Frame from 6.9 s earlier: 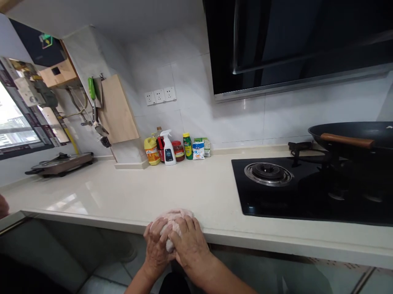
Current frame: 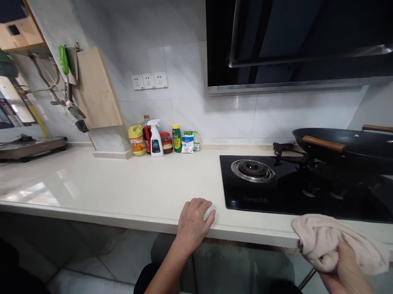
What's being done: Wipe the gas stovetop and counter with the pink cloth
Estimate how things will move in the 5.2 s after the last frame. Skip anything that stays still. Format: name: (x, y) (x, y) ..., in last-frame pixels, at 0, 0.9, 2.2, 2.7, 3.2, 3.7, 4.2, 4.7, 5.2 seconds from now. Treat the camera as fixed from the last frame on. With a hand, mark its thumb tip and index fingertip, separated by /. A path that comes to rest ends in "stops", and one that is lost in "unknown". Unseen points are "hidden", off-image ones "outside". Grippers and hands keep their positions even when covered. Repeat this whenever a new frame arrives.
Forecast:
pink cloth: (333, 242) (254, 237) hidden (233, 255) (232, 231) (232, 212) (253, 186) (218, 213) (219, 217)
left hand: (211, 211)/(212, 206) (211, 211)/(212, 206) (211, 211)/(212, 207) (211, 212)/(212, 207) (211, 213)/(212, 208) (207, 214)/(212, 207) (205, 212)/(211, 207) (204, 207)/(206, 196) (215, 216)/(214, 194)
right hand: (328, 230)/(325, 225) (254, 228)/(246, 225) unknown

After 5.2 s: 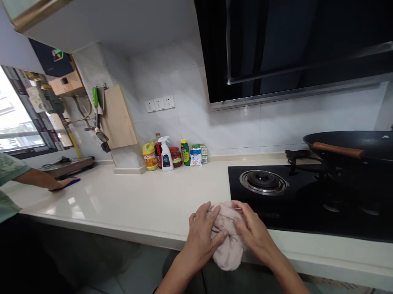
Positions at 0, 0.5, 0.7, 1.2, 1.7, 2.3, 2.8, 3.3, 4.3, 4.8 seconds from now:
pink cloth: (227, 234) (235, 235) (214, 235) (172, 221) (220, 230) (221, 188) (221, 175) (221, 222) (213, 174) (200, 195)
left hand: (223, 232)/(220, 208) (246, 232)/(242, 220) (222, 227)/(222, 218) (179, 220)/(178, 206) (225, 231)/(224, 215) (228, 184)/(224, 176) (228, 171)/(222, 167) (226, 225)/(226, 204) (216, 170)/(211, 166) (204, 188)/(199, 181)
right hand: (238, 219)/(232, 204) (263, 220)/(260, 212) (260, 224)/(257, 214) (249, 227)/(248, 214) (234, 194)/(234, 195) (237, 187)/(237, 191) (239, 183)/(237, 186) (239, 181)/(238, 187) (239, 191)/(237, 190) (238, 191)/(237, 191)

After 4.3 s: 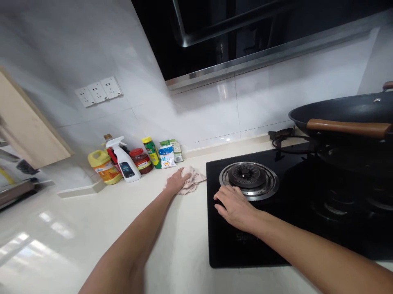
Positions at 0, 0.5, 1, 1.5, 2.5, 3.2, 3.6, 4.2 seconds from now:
pink cloth: (187, 180) (167, 219) (196, 224) (198, 182) (194, 209) (174, 198) (173, 202) (184, 213)
left hand: (190, 174)/(184, 168) (170, 210)/(166, 197) (201, 217)/(199, 198) (203, 175)/(197, 168) (200, 203)/(196, 189) (175, 192)/(170, 184) (175, 197)/(169, 189) (186, 207)/(183, 192)
right hand: (217, 205)/(215, 202) (216, 206)/(215, 205) (213, 205)/(215, 205) (214, 205)/(216, 204) (218, 209)/(216, 207) (220, 213)/(216, 209) (220, 213)/(215, 208) (218, 208)/(217, 205)

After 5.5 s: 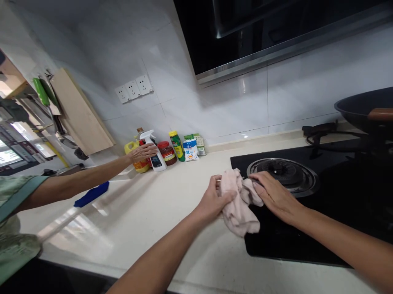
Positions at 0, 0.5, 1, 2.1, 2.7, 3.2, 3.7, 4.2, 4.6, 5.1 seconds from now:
pink cloth: (239, 201) (245, 204) (248, 188) (255, 251) (289, 223) (256, 235) (262, 203) (265, 253) (275, 217) (265, 248)
left hand: (235, 195)/(226, 180) (225, 186)/(225, 180) (227, 189)/(226, 183) (221, 184)/(223, 185) (224, 186)/(226, 190) (225, 188)/(227, 191) (225, 190)/(227, 191) (227, 191)/(229, 192) (227, 192)/(229, 194) (229, 193)/(230, 195)
right hand: (254, 185)/(248, 180) (247, 214)/(236, 200) (255, 196)/(258, 190) (263, 256)/(234, 234) (272, 207)/(271, 204) (252, 216)/(245, 214) (258, 189)/(259, 190) (250, 230)/(262, 231) (261, 193)/(257, 193) (251, 236)/(249, 231)

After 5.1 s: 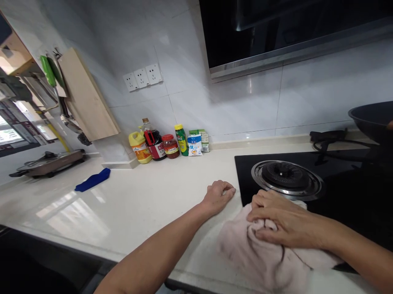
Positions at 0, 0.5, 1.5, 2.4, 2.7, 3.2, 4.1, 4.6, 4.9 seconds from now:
pink cloth: (270, 246) (279, 211) (289, 214) (290, 215) (285, 216) (274, 213) (247, 183) (246, 176) (254, 196)
left hand: (234, 190)/(235, 193) (235, 191)/(236, 195) (236, 195)/(237, 196) (237, 196)/(236, 197) (238, 198)/(237, 198) (238, 197)/(237, 196) (237, 194)/(232, 177) (239, 195)/(234, 179) (239, 195)/(234, 180)
right hand: (257, 233)/(254, 228) (270, 191)/(264, 192) (290, 213)/(266, 192) (294, 225)/(264, 190) (285, 228)/(261, 202) (272, 228)/(252, 196) (237, 181)/(240, 173) (234, 181)/(239, 166) (249, 211)/(244, 187)

